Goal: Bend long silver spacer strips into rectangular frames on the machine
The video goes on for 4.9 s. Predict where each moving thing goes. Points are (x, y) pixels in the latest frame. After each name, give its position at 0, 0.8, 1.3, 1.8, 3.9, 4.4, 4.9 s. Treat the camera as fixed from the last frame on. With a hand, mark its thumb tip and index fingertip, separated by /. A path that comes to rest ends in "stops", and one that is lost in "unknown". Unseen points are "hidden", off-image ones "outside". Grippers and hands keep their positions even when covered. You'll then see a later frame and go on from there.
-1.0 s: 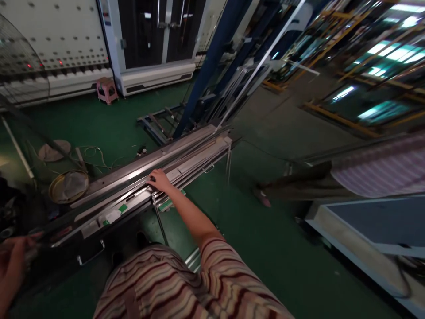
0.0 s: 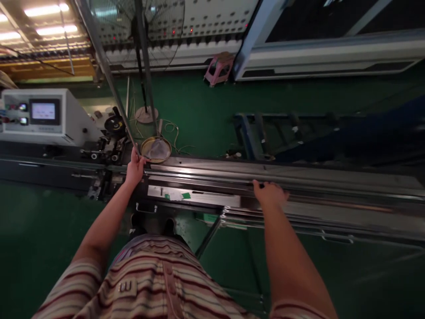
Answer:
rectangular silver spacer frame: (206, 176) (119, 169) (193, 168) (191, 166) (152, 152) (217, 173) (193, 174)
left hand: (144, 158)/(135, 145) (53, 151)/(44, 142) unknown
right hand: (255, 181)/(262, 186) (151, 172)/(163, 175) (215, 171)/(246, 174) (185, 158)/(183, 165) (212, 119)/(217, 106) unknown

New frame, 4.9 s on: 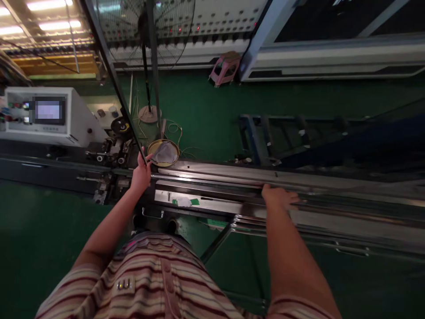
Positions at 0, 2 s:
rectangular silver spacer frame: (206, 182) (96, 120)
left hand: (150, 164)/(142, 148) (47, 203)/(38, 199)
right hand: (267, 184)/(281, 189) (87, 161)/(89, 166)

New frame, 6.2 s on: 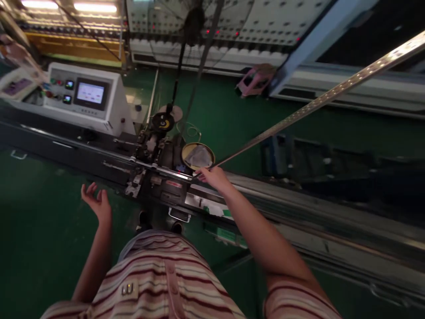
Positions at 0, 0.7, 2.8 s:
rectangular silver spacer frame: (229, 159) (145, 116) (240, 190)
left hand: (106, 191)/(84, 186) (71, 190)/(61, 186) (174, 157)/(164, 139)
right hand: (200, 169)/(195, 173) (124, 151)/(122, 154) unknown

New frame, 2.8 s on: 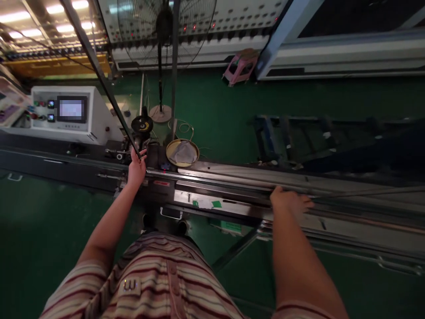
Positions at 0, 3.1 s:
rectangular silver spacer frame: (209, 182) outside
left hand: (146, 160)/(133, 144) outside

